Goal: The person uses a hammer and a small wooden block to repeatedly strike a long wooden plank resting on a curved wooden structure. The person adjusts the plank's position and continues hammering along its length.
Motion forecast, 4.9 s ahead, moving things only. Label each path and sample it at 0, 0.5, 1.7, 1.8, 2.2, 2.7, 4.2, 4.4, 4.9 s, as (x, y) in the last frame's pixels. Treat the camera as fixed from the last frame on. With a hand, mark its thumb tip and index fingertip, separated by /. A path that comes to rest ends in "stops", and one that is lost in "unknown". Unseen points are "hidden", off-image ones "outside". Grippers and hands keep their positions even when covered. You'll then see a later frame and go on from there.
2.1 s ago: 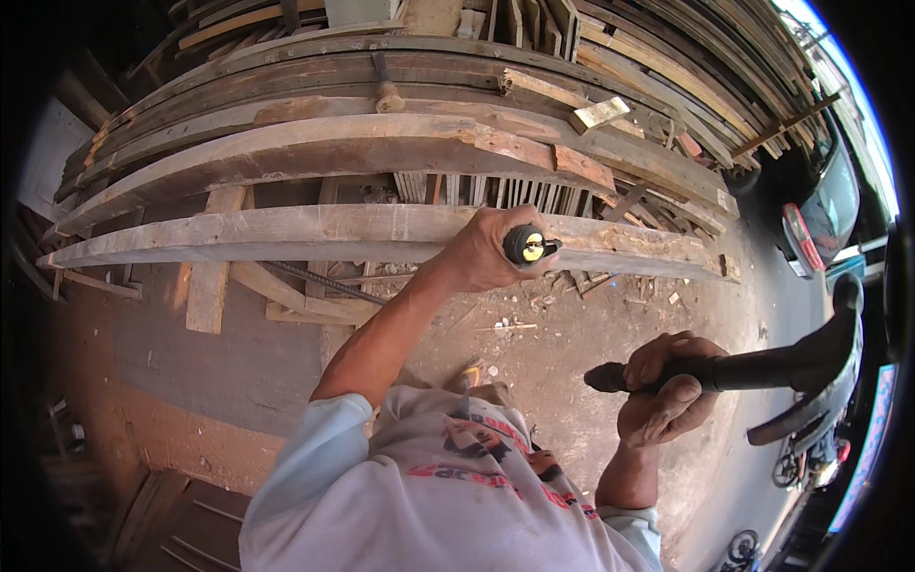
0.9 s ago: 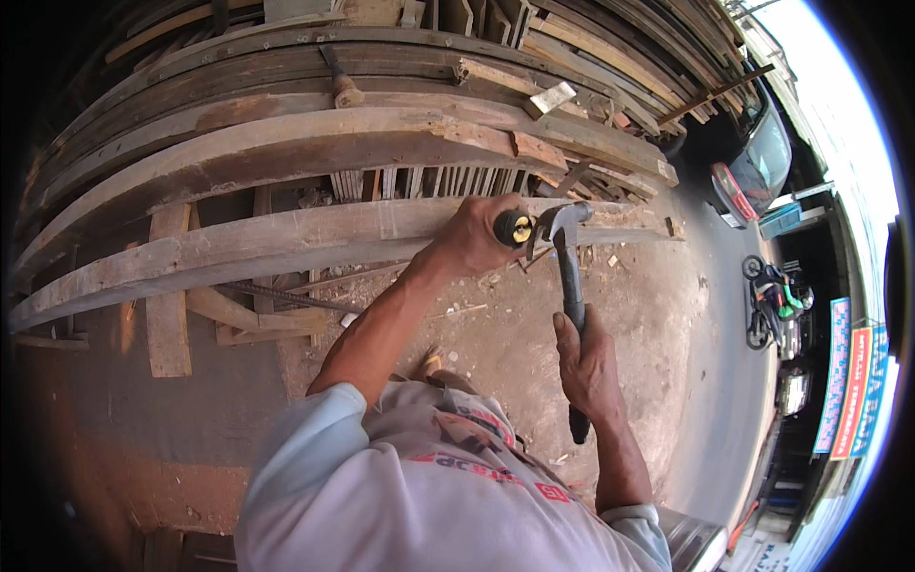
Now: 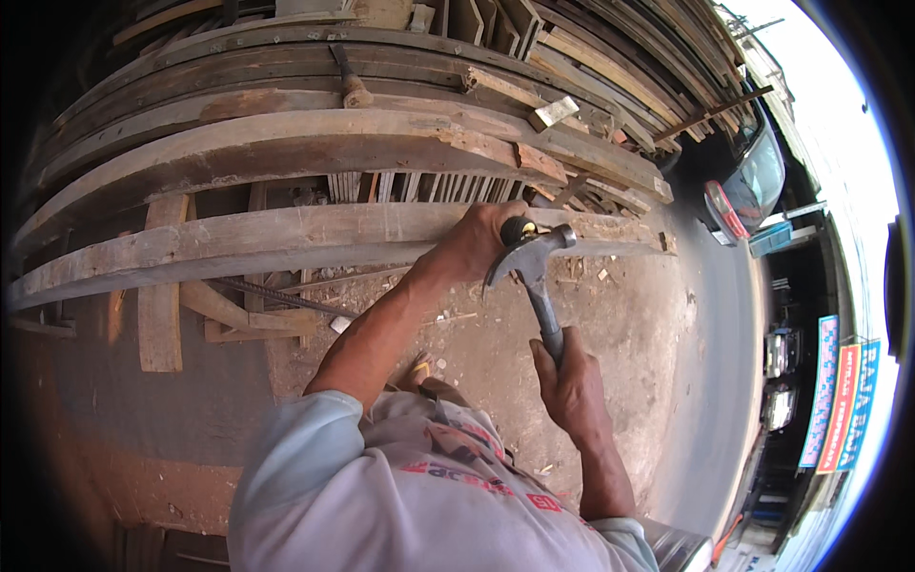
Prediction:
claw hammer with black handle: (542, 303) (608, 246) (562, 191) (571, 187) (568, 177) (571, 173) (695, 299) (520, 259) (531, 263)
black and yellow screwdriver: (518, 232) (520, 229) (529, 208) (523, 223) (515, 216) (444, 170) (495, 203) (501, 209) (483, 217)
left hand: (538, 237)/(528, 221) (522, 245)/(503, 186) (542, 201)/(521, 232) (537, 212)/(518, 237) (533, 195)/(514, 224) (415, 88)/(436, 153) (522, 233)/(506, 209) (513, 243)/(507, 213) (508, 251)/(502, 223)
right hand: (559, 334)/(570, 333) (577, 272)/(575, 284) (575, 234)/(586, 213) (578, 232)/(588, 214) (574, 222)/(583, 211) (575, 218)/(585, 216) (622, 321)/(622, 299) (536, 325)/(560, 320) (549, 320)/(567, 324)

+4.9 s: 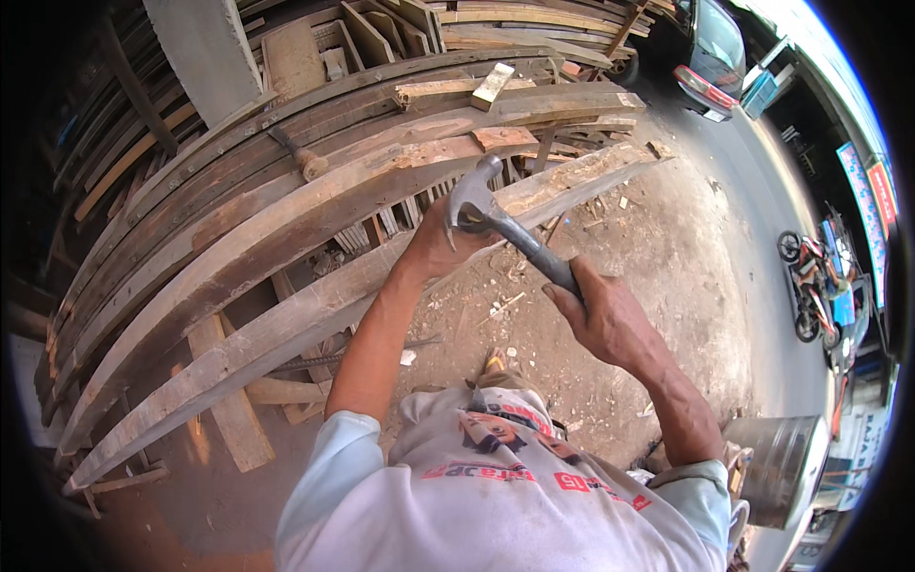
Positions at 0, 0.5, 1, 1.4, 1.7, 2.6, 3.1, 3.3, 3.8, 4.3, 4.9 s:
claw hammer with black handle: (523, 242) (560, 270) (616, 321) (576, 293) (579, 156) (684, 79) (801, 185) (522, 248) (574, 367) (565, 501) (568, 453)
black and yellow screwdriver: (469, 217) (444, 208) (425, 218) (416, 218) (429, 209) (454, 207) (462, 211) (465, 218) hidden hidden hidden
left hand: (505, 237)/(488, 215) (476, 212)/(461, 208) (443, 209)/(439, 212) (443, 203)/(437, 207) (468, 201)/(449, 200) (492, 208)/(472, 206) (496, 206)/(480, 202) (496, 217)/(476, 207) (418, 200)/(421, 205) unknown
right hand: (561, 285)/(582, 280) (540, 321)/(547, 326) (582, 342)/(580, 352) (560, 328)/(564, 334) (564, 257)/(583, 250) (610, 201)/(619, 200) (644, 248)/(641, 232) (555, 294)/(580, 286) (569, 391)/(573, 388) (559, 490)/(551, 493) (559, 454)/(554, 463)

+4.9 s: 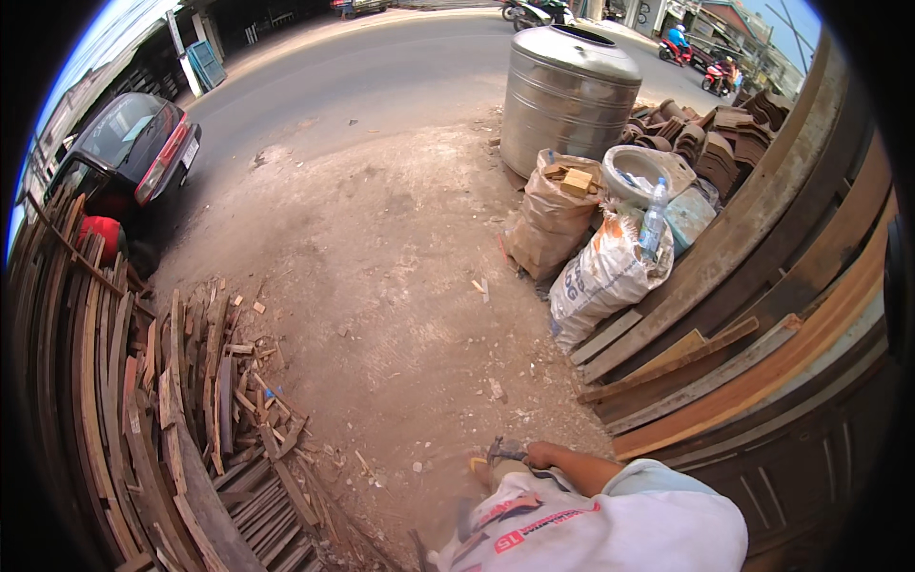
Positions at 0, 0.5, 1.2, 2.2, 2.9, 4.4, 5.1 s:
claw hammer with black handle: (520, 456) (547, 450) (354, 519) outside stops
right hand: (522, 465)/(533, 461) (537, 461)/(550, 460) (373, 546)/(374, 525) outside outside outside outside

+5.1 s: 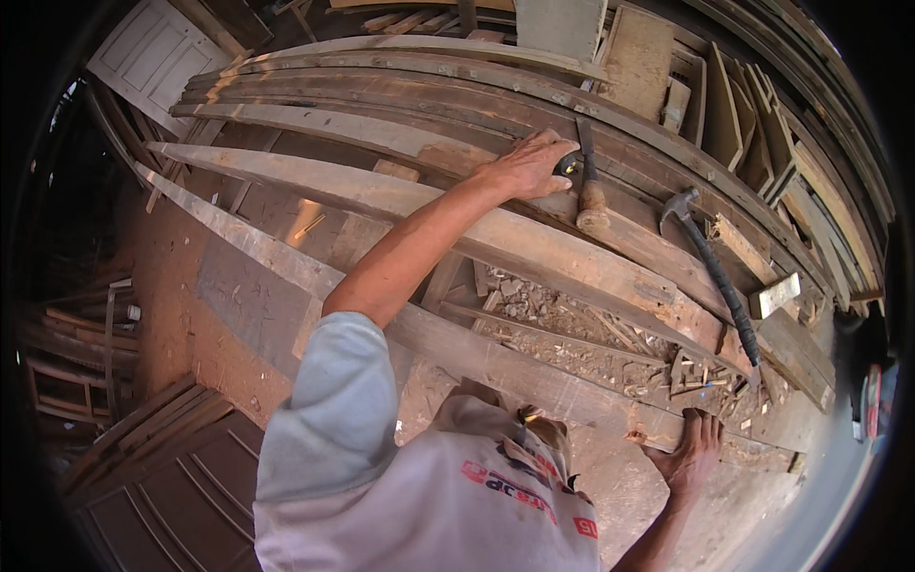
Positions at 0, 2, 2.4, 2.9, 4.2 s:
left hand: (565, 185)/(570, 145) (279, 355)/(285, 346) (239, 213)/(248, 203) (302, 102)/(306, 101) (289, 57)/(295, 47)
right hand: (641, 442)/(688, 414) (470, 296)/(500, 298) (494, 357)/(524, 364) (331, 396)/(347, 411) (310, 399)/(313, 408)

